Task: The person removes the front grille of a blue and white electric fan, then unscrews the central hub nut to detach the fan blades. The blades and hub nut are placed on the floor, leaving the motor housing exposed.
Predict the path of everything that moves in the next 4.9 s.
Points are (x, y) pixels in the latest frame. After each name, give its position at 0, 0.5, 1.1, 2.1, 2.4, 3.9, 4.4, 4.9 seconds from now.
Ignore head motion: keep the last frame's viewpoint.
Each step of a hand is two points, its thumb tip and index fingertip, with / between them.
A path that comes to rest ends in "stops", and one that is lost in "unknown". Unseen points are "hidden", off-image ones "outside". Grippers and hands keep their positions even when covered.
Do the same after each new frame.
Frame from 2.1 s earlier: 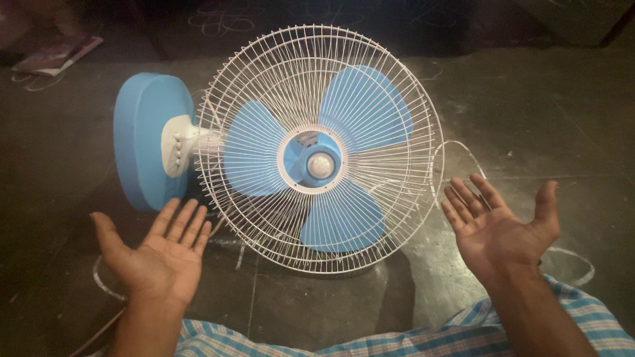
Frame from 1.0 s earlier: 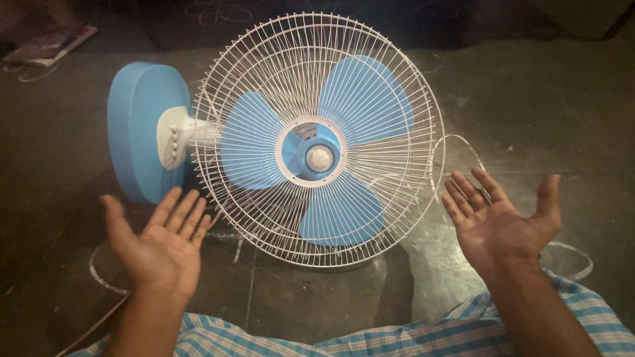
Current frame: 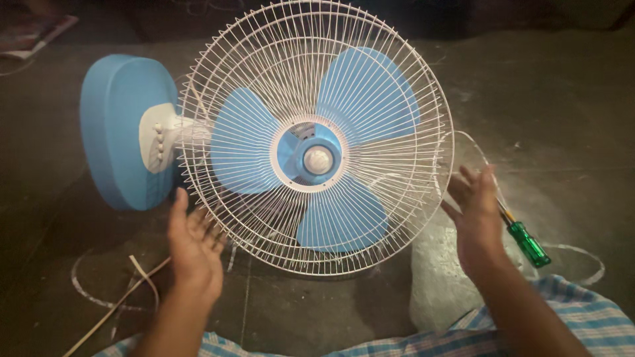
white wire front grille: (314, 142) (313, 143) (312, 144) (311, 150) (329, 142) outside outside outside
left hand: (179, 195)/(211, 200) (215, 202)/(216, 199) (221, 202)/(224, 201) (222, 222)/(203, 219) (235, 227)/(201, 217) (578, 143)/(495, 103) (538, 121)/(562, 138) (551, 160)/(537, 135)
right hand: (490, 169)/(459, 166) (418, 189)/(423, 173) (401, 198)/(430, 176) (413, 215)/(440, 180) (452, 207)/(472, 167) outside outside outside

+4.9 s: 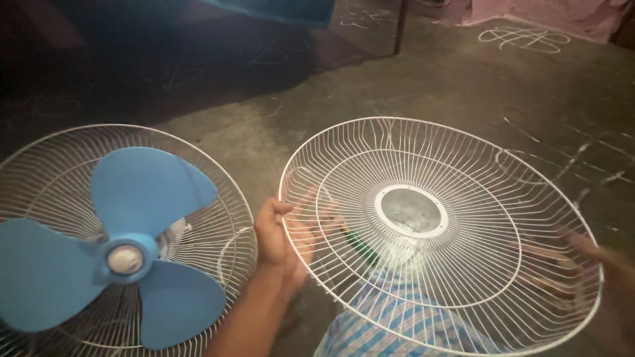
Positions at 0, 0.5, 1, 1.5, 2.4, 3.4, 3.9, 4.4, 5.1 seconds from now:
white wire front grille: (422, 220) (477, 204) (516, 200) (549, 208) (326, 241) stops
blue and white table fan: (114, 248) (114, 248) (114, 248) (114, 248) (114, 248) (114, 248) (108, 255) (117, 271) (50, 291)
white hub nut: (125, 259) (125, 259) (125, 259) (125, 259) (125, 259) (125, 259) (125, 259) (125, 259) (143, 265)
left hand: (287, 203)/(297, 175) (373, 234)/(343, 200) (443, 243)/(417, 232) (485, 283)/(447, 248) (355, 235)/(357, 221) outside outside outside (90, 332)/(2, 303)
right hand: (553, 243)/(560, 217) (586, 269)/(596, 236) (578, 281)/(601, 256) (579, 291)/(608, 268) (578, 276)/(630, 292) (246, 229)/(297, 193) (244, 254)/(250, 230) (265, 246)/(273, 226) (120, 277)/(129, 258)

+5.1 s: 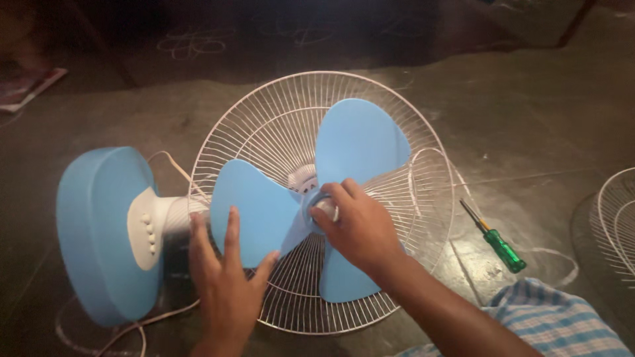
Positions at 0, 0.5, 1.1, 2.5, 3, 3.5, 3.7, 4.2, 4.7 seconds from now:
left hand: (277, 256)/(231, 208) (282, 266)/(249, 217) (284, 271)/(256, 219) (290, 268)/(258, 225) (290, 269)/(259, 225) (287, 268)/(257, 227) stops
right hand: (315, 214)/(323, 199) (318, 219)/(335, 218) (318, 220)/(331, 221) (342, 225)/(342, 207) (343, 225)/(347, 209) (332, 206)/(342, 233) (331, 201)/(344, 227) (340, 232)/(335, 216) (323, 229)/(326, 218)

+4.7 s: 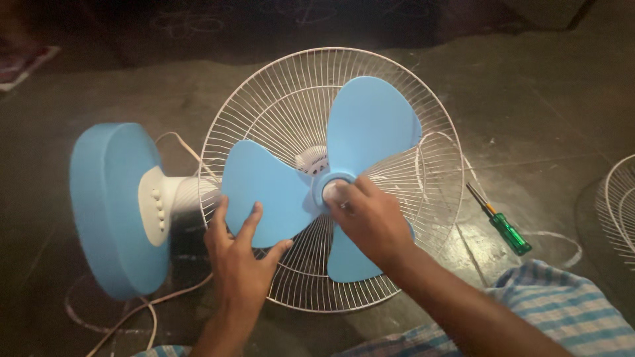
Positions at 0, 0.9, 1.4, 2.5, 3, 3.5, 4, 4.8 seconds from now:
left hand: (289, 247)/(257, 206) (288, 244)/(255, 204) (289, 245)/(255, 206) (335, 202)/(336, 179) (334, 204)/(326, 195) (334, 209)/(341, 181) (340, 209)/(328, 198) (337, 208)/(327, 189)
right hand: (329, 206)/(332, 195) (332, 203)/(335, 192) (337, 197)/(348, 190) (342, 208)/(348, 202) (342, 196)/(337, 182) (341, 213)/(339, 206) (349, 200)/(342, 182) (344, 206)/(347, 199)

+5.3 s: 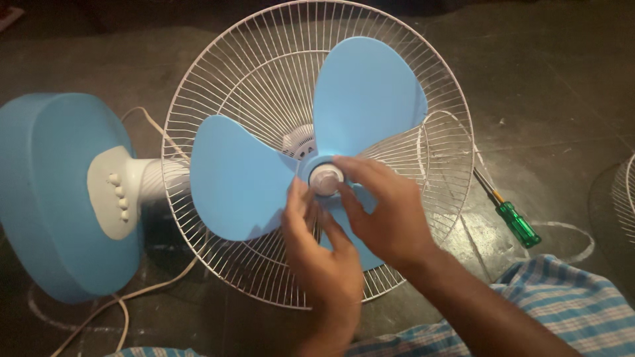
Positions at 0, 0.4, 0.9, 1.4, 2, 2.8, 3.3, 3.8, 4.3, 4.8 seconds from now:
left hand: (328, 214)/(297, 181) (339, 218)/(307, 179) (306, 226)/(309, 181) (322, 230)/(313, 186) (315, 223)/(312, 176) (314, 226)/(310, 173) (326, 239)/(317, 194) (320, 225)/(313, 179) (320, 238)/(317, 186) (315, 232)/(315, 181)
right hand: (340, 190)/(337, 161) (342, 205)/(335, 173) (337, 209)/(336, 169) (342, 220)/(328, 169) (335, 217)/(338, 182) (327, 221)/(335, 179) (332, 216)/(333, 168) (327, 222)/(334, 181) (332, 216)/(336, 166) (325, 224)/(330, 184)

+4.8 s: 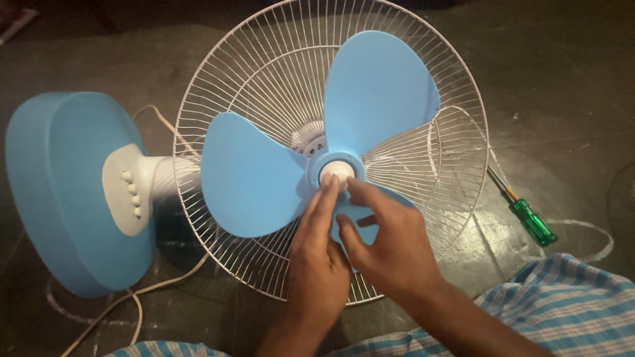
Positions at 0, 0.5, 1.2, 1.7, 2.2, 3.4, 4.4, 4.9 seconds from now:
left hand: (328, 228)/(329, 177) (350, 248)/(340, 183) (344, 240)/(329, 183) (341, 229)/(328, 174) (348, 232)/(328, 177) (357, 245)/(334, 190) (348, 233)/(333, 180) (338, 236)/(330, 183)
right hand: (339, 220)/(343, 180) (347, 209)/(358, 154) (350, 212)/(359, 171) (346, 219)/(349, 169) (349, 210)/(354, 167) (341, 223)/(341, 170) (344, 221)/(346, 180) (346, 214)/(343, 171)

